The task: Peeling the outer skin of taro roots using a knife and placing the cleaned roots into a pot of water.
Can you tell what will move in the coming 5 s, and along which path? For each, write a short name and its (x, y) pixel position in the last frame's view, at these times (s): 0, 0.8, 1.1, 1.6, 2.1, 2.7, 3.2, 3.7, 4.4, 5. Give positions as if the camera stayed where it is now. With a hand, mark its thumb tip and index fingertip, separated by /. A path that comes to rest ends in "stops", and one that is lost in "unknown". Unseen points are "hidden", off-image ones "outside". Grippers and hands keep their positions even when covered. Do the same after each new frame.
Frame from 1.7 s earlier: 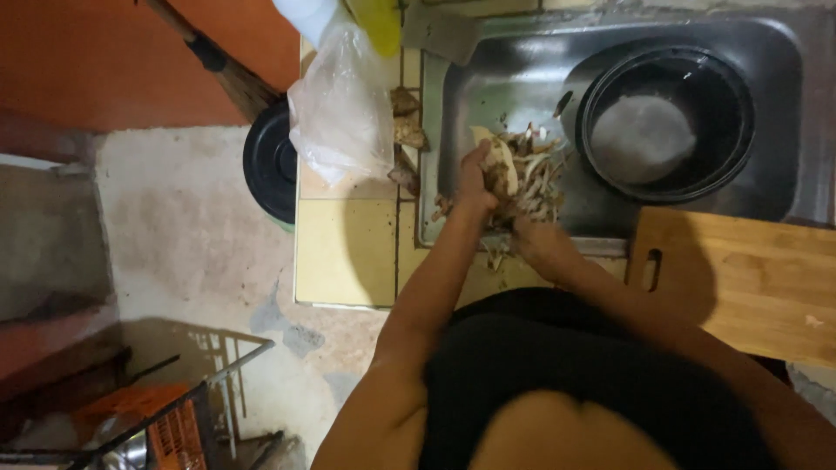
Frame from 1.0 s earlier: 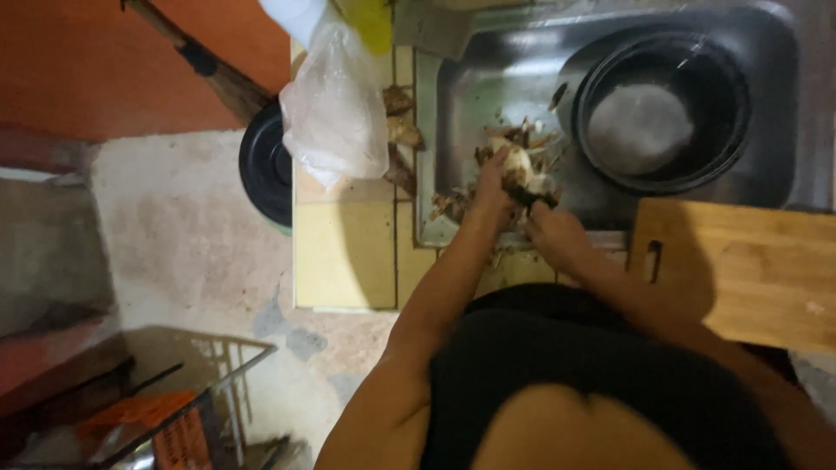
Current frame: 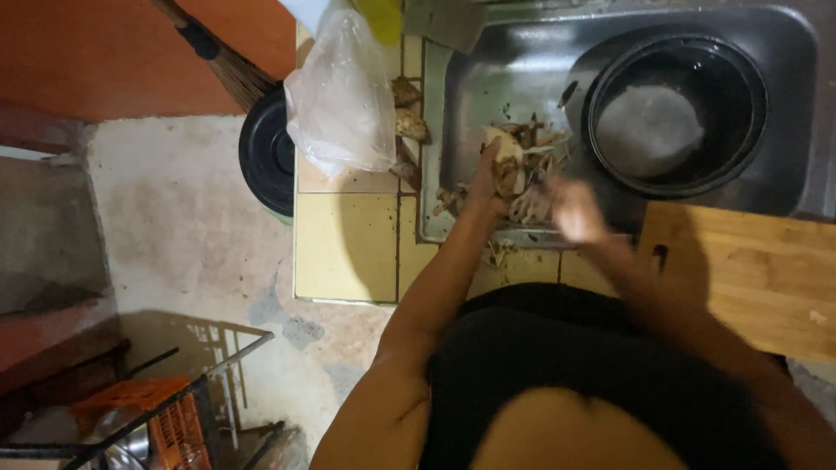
black vegetable peeler: (546, 189) (514, 214) (525, 169) (513, 192) (510, 224) (513, 220) (531, 197) (526, 194) (557, 154) (541, 187)
left hand: (510, 129)/(517, 144) (502, 129)/(498, 143) (519, 129)/(499, 143) (501, 133)/(485, 147) (498, 138)/(486, 148) (490, 144)/(480, 155) (503, 129)/(489, 149) (518, 139)/(525, 146) (496, 131)/(517, 139) (492, 139)/(511, 137)
right hand: (542, 200)/(530, 189) (524, 232)/(520, 215) (532, 199)/(527, 194) (514, 214)/(522, 206) (518, 240)/(523, 235) (519, 234)/(531, 234) (527, 227)/(531, 217) (533, 224)/(532, 214) (560, 173)/(564, 188) (540, 208)/(546, 204)

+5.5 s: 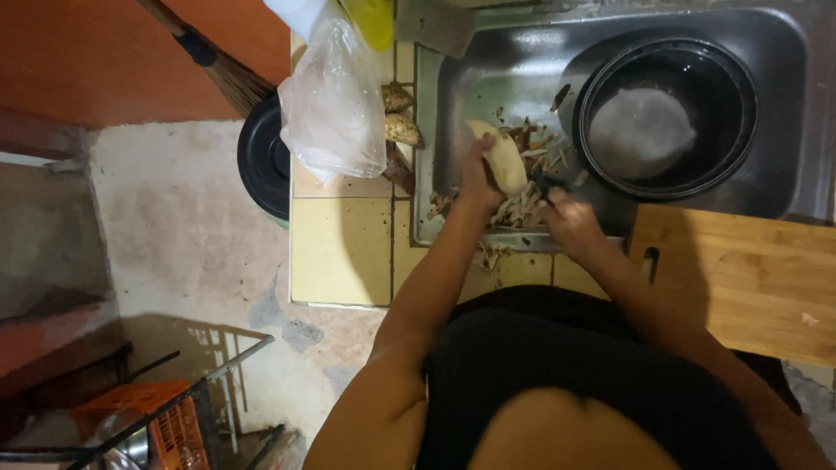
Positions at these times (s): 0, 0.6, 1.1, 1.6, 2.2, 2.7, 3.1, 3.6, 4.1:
long tapered taro root: (503, 158) (505, 171) (501, 177) (498, 162) (491, 171) (513, 182) (509, 175) (511, 180) (530, 179)
black vegetable peeler: (547, 187) (527, 202) (554, 197) (506, 198) (534, 181) (524, 173) (515, 207) (531, 139) (551, 151)
left hand: (491, 140)/(501, 138) (515, 184)/(512, 161) (498, 153)/(511, 162) (489, 145)/(490, 147) (478, 142)/(484, 147) (500, 157)/(495, 155) (498, 157)/(505, 164) (514, 150)/(521, 159) (530, 201)/(523, 163)
right hand: (538, 210)/(544, 211) (525, 218)/(523, 202) (560, 197)/(565, 187) (523, 202)/(519, 183) (537, 195)/(538, 187) (540, 200)/(531, 170) (526, 222)/(529, 203) (537, 161)/(537, 151) (557, 169)/(554, 154)

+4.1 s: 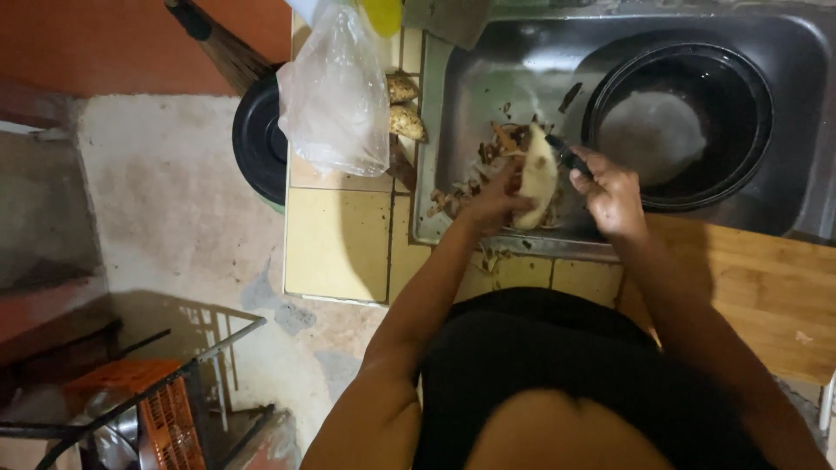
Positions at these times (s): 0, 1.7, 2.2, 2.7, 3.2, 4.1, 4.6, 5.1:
long tapered taro root: (537, 178) (510, 144) (562, 147) (568, 154) (547, 123) (547, 127) (554, 100) (546, 128)
black vegetable peeler: (563, 151) hidden (471, 180) stops
left hand: (536, 202)/(531, 160) (492, 130)/(515, 141) (557, 131)/(550, 130) (551, 136)/(556, 153) (552, 131)/(537, 128) (535, 122)/(504, 120) (542, 127)/(507, 129) (556, 146)/(541, 123)
right hand: (567, 170)/(565, 154) (666, 132)/(665, 143) (536, 109)/(535, 79) (600, 74)/(579, 88) (593, 129)/(605, 119) (679, 101)/(684, 92) (583, 130)/(569, 122) (640, 127)/(620, 122)

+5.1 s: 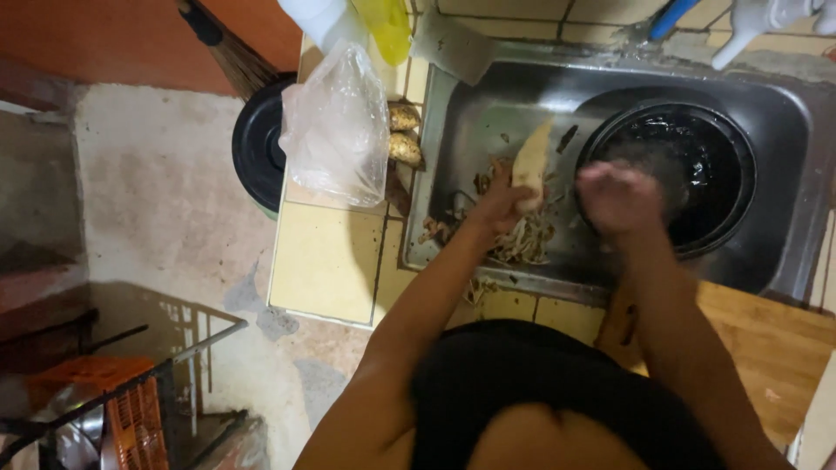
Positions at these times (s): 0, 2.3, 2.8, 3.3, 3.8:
long tapered taro root: (530, 167) (673, 174) (618, 192) (631, 154) (631, 154)
short oval taro root: (404, 149) (404, 149) (404, 149) (404, 149) (408, 121)
black vegetable peeler: (458, 206) (458, 206) (452, 192) (464, 209) (456, 187)
clear plastic bag: (334, 128) (334, 128) (334, 128) (334, 128) (341, 92)
left hand: (543, 179)/(531, 155) (450, 286)/(409, 229) (495, 225)/(474, 202) (473, 220)/(466, 195) (418, 89)/(401, 77)
right hand: (623, 169)/(604, 163) (679, 171)/(689, 175) (611, 184)/(604, 184) (452, 192)/(462, 186) (457, 192)/(450, 180)

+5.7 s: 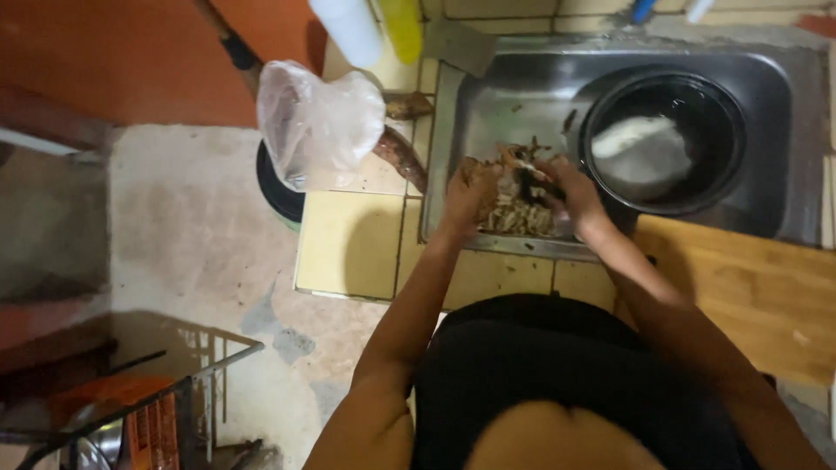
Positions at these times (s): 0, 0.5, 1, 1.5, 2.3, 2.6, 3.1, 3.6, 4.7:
short oval taro root: (483, 184) (506, 170) (487, 132) (501, 155) (504, 168) (506, 172) (510, 153) (505, 158) (495, 155)
black vegetable peeler: (533, 183) (549, 177) (507, 206) (549, 141) (541, 136) (544, 145) (517, 174) (509, 144) (498, 181)
left hand: (498, 162)/(467, 157) (498, 130)/(519, 142) (466, 102)/(494, 116) (497, 120)/(521, 123) (526, 142)/(520, 141) (527, 149)/(512, 154) (508, 118)/(516, 137) (497, 111)/(510, 126) (497, 125)/(513, 128)
right hand: (553, 162)/(538, 165) (552, 199)/(546, 167) (507, 230)/(494, 195) (577, 156)/(574, 128) (561, 175)/(578, 166) (576, 170)/(555, 136) (512, 205)/(517, 174) (508, 180)/(506, 159) (496, 214)/(499, 181)

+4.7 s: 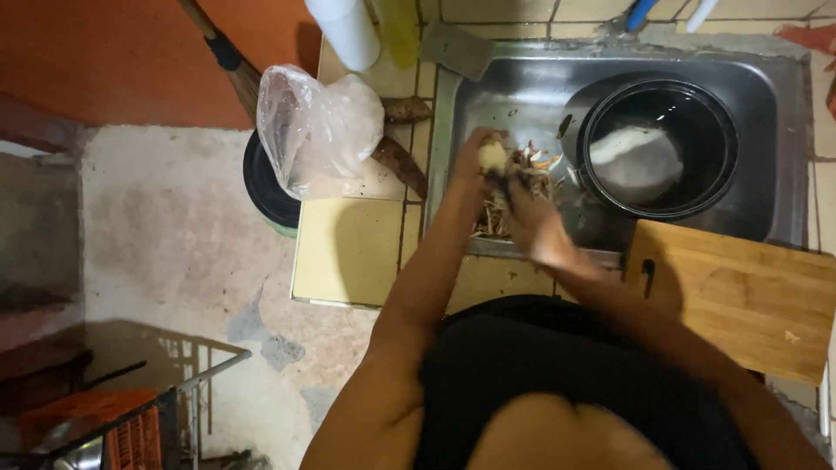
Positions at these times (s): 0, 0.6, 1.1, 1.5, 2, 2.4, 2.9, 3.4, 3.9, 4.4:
short oval taro root: (492, 158) (493, 162) (492, 165) (502, 168) (498, 169) (502, 164) (503, 172) stops
black vegetable peeler: (500, 184) (501, 195) (498, 215) (511, 166) (512, 173) (508, 186) (508, 171) (519, 161) stops
left hand: (496, 128)/(511, 131) (512, 133)/(507, 140) (492, 137)/(496, 151) (506, 133)/(505, 149) (509, 134)/(514, 150) (503, 137)/(504, 155) (502, 128)/(501, 149) (508, 123)/(511, 147) (496, 131)/(509, 150) (490, 142)/(502, 154)
right hand: (498, 217)/(500, 184) (506, 222)/(501, 197) (511, 238)/(501, 220) (513, 191)/(512, 164) (510, 205)/(511, 178) (506, 219)/(510, 189) (507, 202)/(508, 167) (514, 181)/(517, 162) (510, 182)/(513, 161) (523, 182)/(520, 173)

